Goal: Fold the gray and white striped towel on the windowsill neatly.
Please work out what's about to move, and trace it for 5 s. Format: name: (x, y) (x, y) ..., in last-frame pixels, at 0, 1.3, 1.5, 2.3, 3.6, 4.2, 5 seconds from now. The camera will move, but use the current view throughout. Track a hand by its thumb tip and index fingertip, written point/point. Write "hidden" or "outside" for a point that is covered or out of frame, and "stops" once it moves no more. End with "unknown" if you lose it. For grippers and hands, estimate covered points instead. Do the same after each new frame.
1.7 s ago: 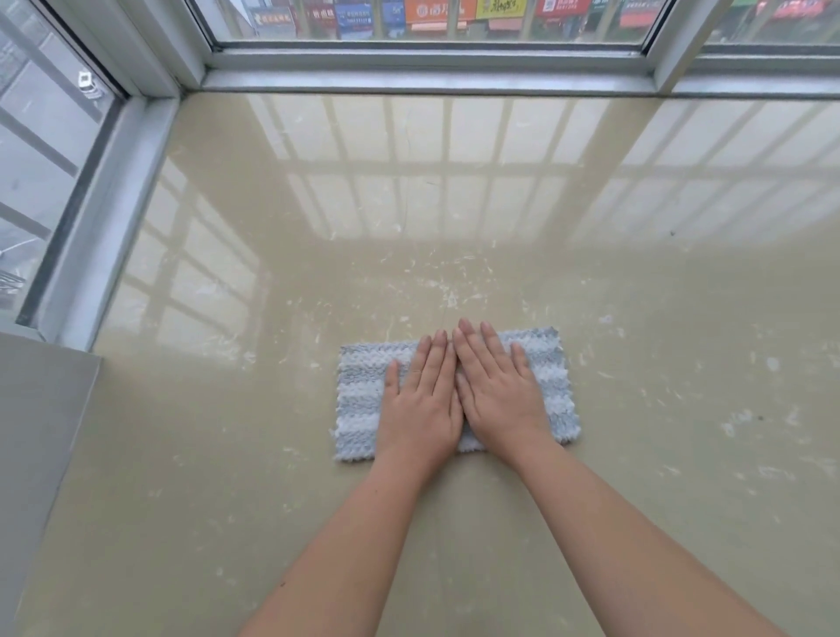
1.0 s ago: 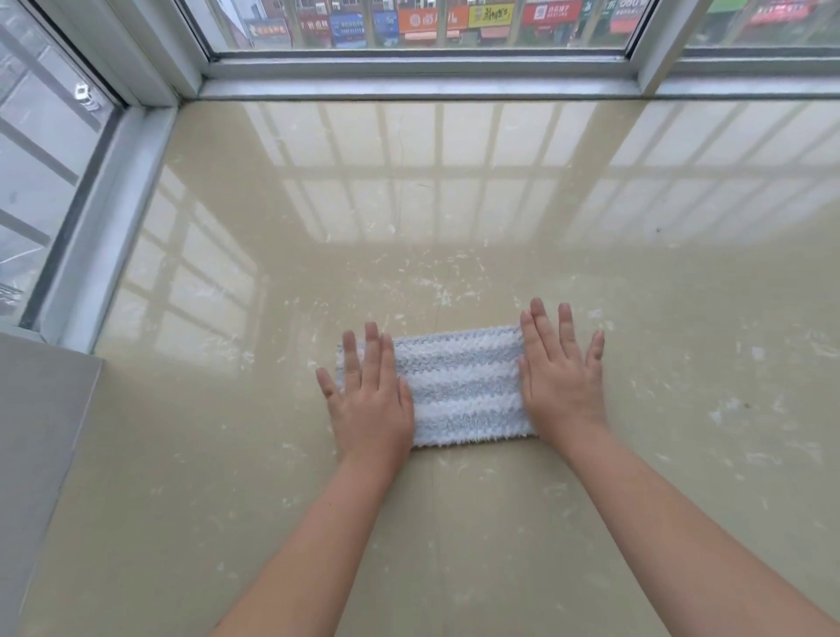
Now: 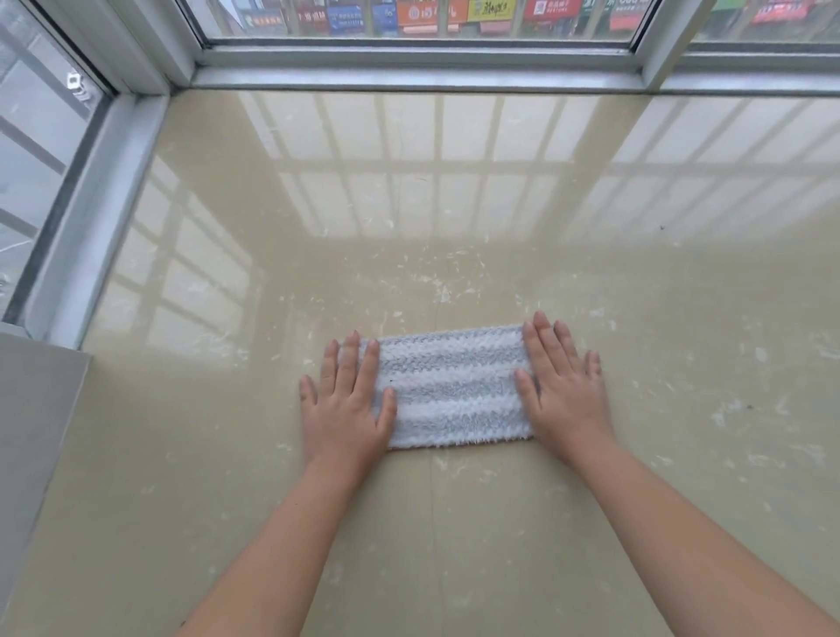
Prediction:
gray and white striped towel: (450, 387) (458, 403) stops
left hand: (389, 387)/(369, 341) (420, 399)/(401, 346) (410, 401)/(397, 371) (437, 446)/(420, 388) (391, 374)/(371, 326) (438, 316)/(431, 270) (379, 349)/(378, 321)
right hand: (523, 370)/(535, 317) (489, 415)/(524, 416) (499, 400)/(531, 400) (487, 424)/(502, 372) (515, 345)/(531, 301) (451, 311)/(447, 265) (510, 331)/(523, 295)

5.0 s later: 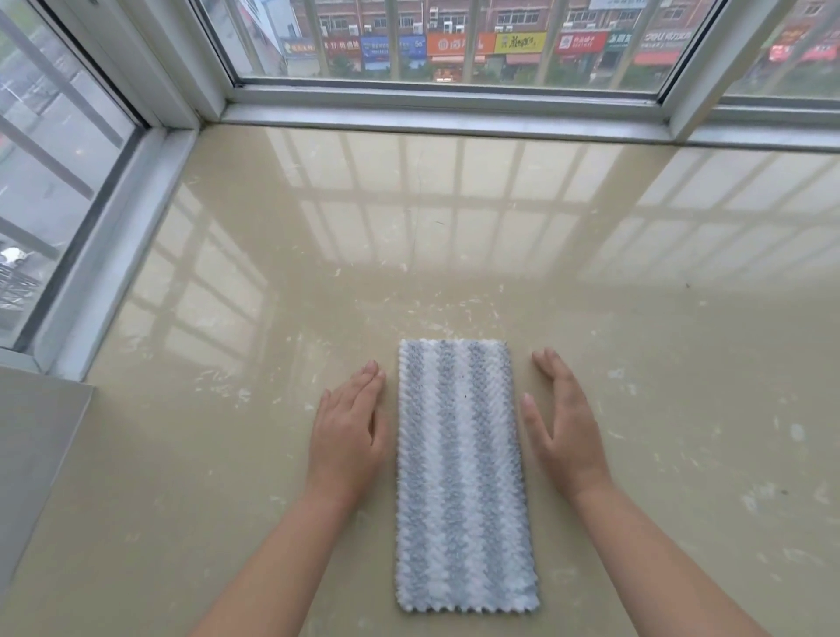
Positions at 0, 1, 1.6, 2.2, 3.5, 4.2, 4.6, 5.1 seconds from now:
gray and white striped towel: (461, 466) (459, 467) (460, 466) (464, 457) (464, 447) (467, 448) (465, 445) (459, 452)
left hand: (383, 402)/(384, 369) (427, 608)/(435, 561) (426, 568)/(435, 531) (446, 531)/(440, 510) (427, 440)/(411, 458) (409, 441)/(388, 426) (463, 456)/(463, 408) (449, 458)/(440, 405)
right hand: (521, 393)/(536, 351) (486, 608)/(472, 540) (496, 582)/(472, 527) (506, 527)/(508, 525) (499, 413)/(520, 429) (524, 392)/(539, 418) (461, 426)/(453, 391) (465, 446)/(470, 390)

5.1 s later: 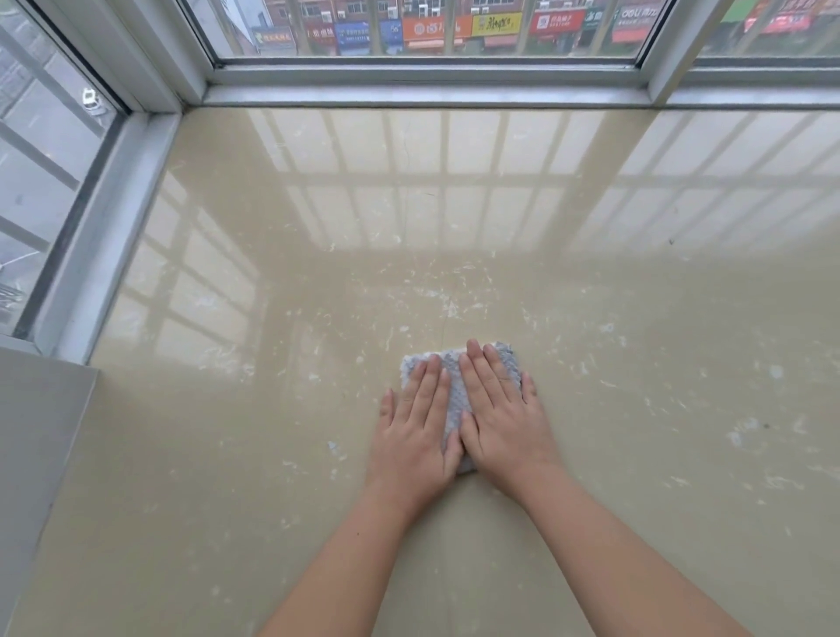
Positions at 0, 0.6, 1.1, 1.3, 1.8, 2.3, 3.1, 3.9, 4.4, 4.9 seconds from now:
left hand: (452, 416)/(440, 368) (420, 429)/(413, 364) (453, 403)/(451, 362) (449, 400)/(448, 359) (428, 403)/(402, 352) (441, 424)/(412, 366) (461, 433)/(437, 373) (459, 415)/(452, 376) (457, 415)/(437, 366) (460, 393)/(450, 360)
right hand: (467, 403)/(469, 352) (514, 415)/(531, 364) (455, 389)/(450, 345) (457, 387)/(455, 343) (486, 388)/(504, 336) (501, 375)/(521, 366) (525, 365)/(526, 376) (466, 399)/(453, 358) (469, 405)/(483, 347) (468, 387)/(464, 346)

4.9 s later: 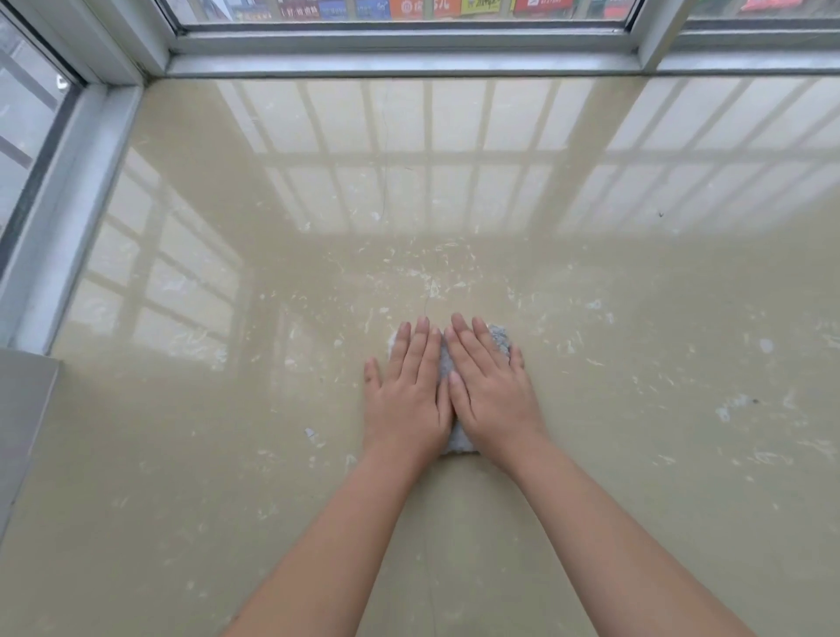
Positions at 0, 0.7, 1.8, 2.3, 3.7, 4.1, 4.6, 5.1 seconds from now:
gray and white striped towel: (453, 390) (458, 390) (474, 326) (457, 402) stops
left hand: (442, 376)/(433, 342) (428, 341)/(404, 303) (432, 347)/(433, 328) (468, 475)/(438, 453) (419, 396)/(408, 345) (454, 414)/(437, 362) (444, 405)/(406, 356) (365, 410)/(364, 396)
right hand: (450, 369)/(447, 327) (487, 324)/(499, 296) (504, 329)/(493, 315) (478, 456)/(490, 429) (499, 389)/(507, 328) (457, 388)/(450, 356) (467, 375)/(478, 348) (534, 354)/(540, 328)

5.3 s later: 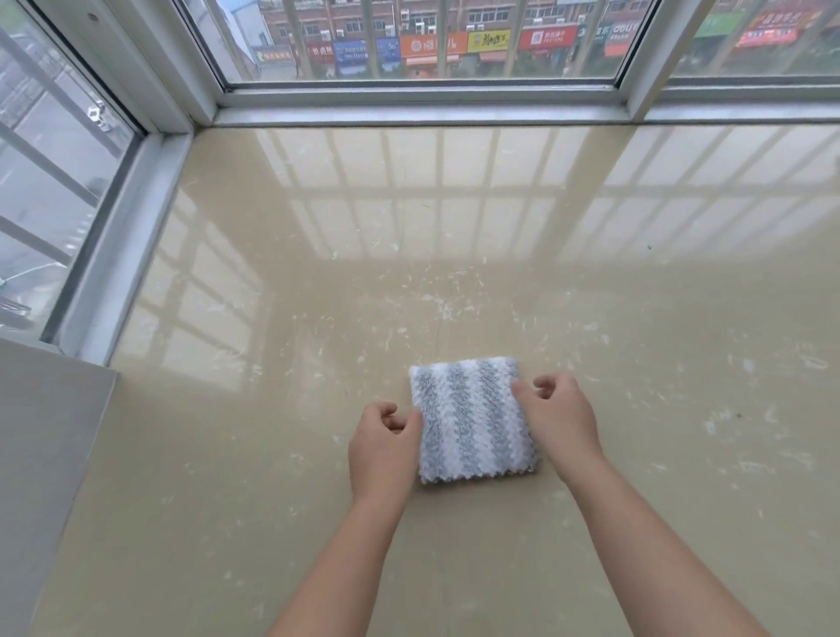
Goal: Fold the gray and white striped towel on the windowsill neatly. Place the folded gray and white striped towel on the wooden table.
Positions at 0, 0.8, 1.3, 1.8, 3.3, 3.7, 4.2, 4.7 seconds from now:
gray and white striped towel: (471, 418) (468, 399) hidden hidden hidden hidden hidden hidden
left hand: (415, 409)/(400, 404) (428, 372)/(421, 376) (518, 18)/(505, 69) unknown
right hand: (511, 378)/(529, 379) (496, 358)/(505, 362) outside unknown

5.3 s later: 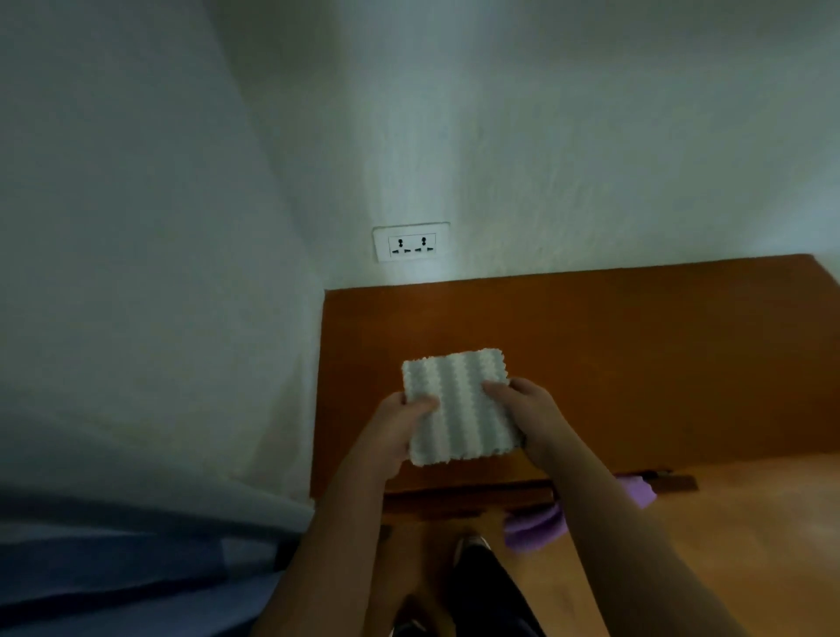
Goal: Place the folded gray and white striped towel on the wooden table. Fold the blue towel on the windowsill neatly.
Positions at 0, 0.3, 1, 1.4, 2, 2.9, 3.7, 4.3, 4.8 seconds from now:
gray and white striped towel: (461, 406) (452, 393) (442, 394) (442, 394) (442, 394) hidden hidden hidden hidden
left hand: (440, 395)/(430, 389) (433, 384)/(420, 378) (450, 431)/(431, 365) (443, 389)/(417, 360) (334, 432)/(338, 416) unknown
right hand: (479, 378)/(481, 382) (472, 371)/(479, 371) (428, 410)/(436, 340) (447, 392)/(455, 371) (364, 402)/(354, 399) unknown

